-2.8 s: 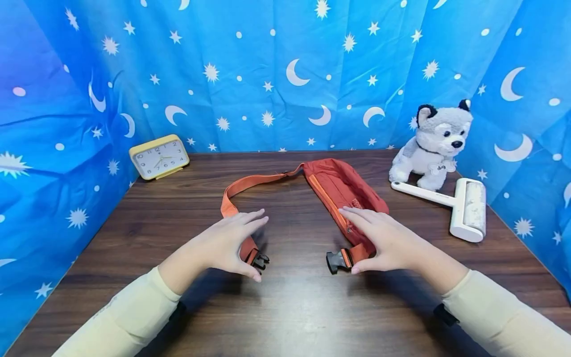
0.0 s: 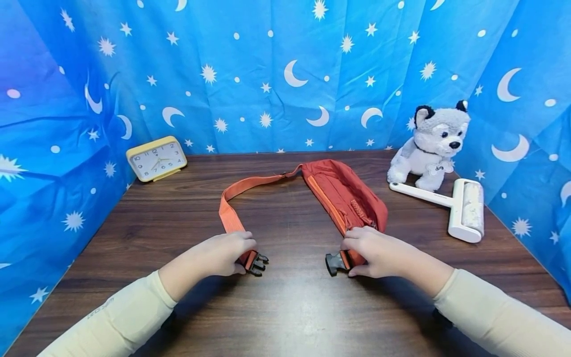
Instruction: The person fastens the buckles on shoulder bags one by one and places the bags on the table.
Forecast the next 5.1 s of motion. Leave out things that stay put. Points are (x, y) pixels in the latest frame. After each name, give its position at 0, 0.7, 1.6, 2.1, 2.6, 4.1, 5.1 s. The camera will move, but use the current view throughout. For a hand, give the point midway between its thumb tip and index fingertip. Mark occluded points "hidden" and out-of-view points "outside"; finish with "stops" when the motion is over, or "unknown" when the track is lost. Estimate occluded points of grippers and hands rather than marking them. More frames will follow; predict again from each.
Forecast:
left hand: (253, 264) (253, 263) (253, 259) (255, 257) (259, 254) (268, 254) (274, 253)
right hand: (350, 263) (349, 262) (348, 257) (348, 254) (346, 252) (342, 249) (341, 248)

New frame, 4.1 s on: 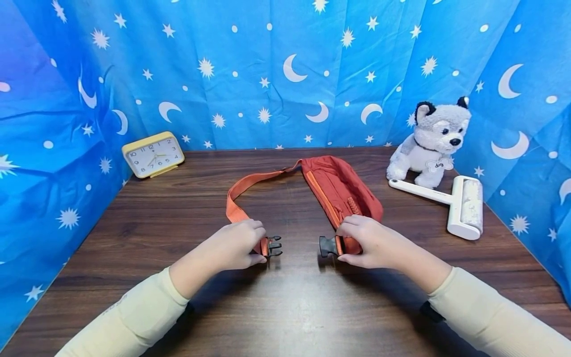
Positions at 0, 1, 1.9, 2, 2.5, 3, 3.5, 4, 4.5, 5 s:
left hand: (267, 252) (274, 251) (277, 251) (277, 251) (278, 251) (279, 251) (281, 252) (283, 252) stops
right hand: (342, 247) (341, 246) (337, 247) (337, 247) (337, 247) (335, 247) (333, 248) stops

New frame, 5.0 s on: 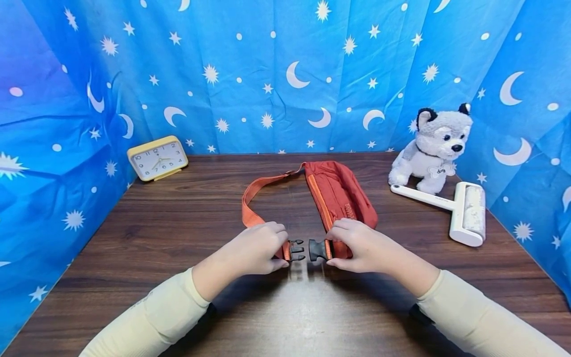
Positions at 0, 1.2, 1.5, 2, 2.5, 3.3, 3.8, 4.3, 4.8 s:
left hand: (289, 255) (293, 255) (294, 255) (295, 255) (297, 253) (300, 250) stops

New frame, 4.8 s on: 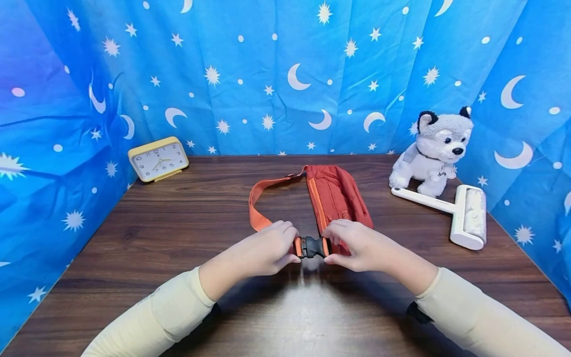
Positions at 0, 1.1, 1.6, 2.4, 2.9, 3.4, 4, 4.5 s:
left hand: (302, 249) (306, 249) (306, 250) (299, 256) (298, 261) stops
right hand: (328, 250) (328, 249) (327, 250) (322, 255) (322, 261) (321, 261) stops

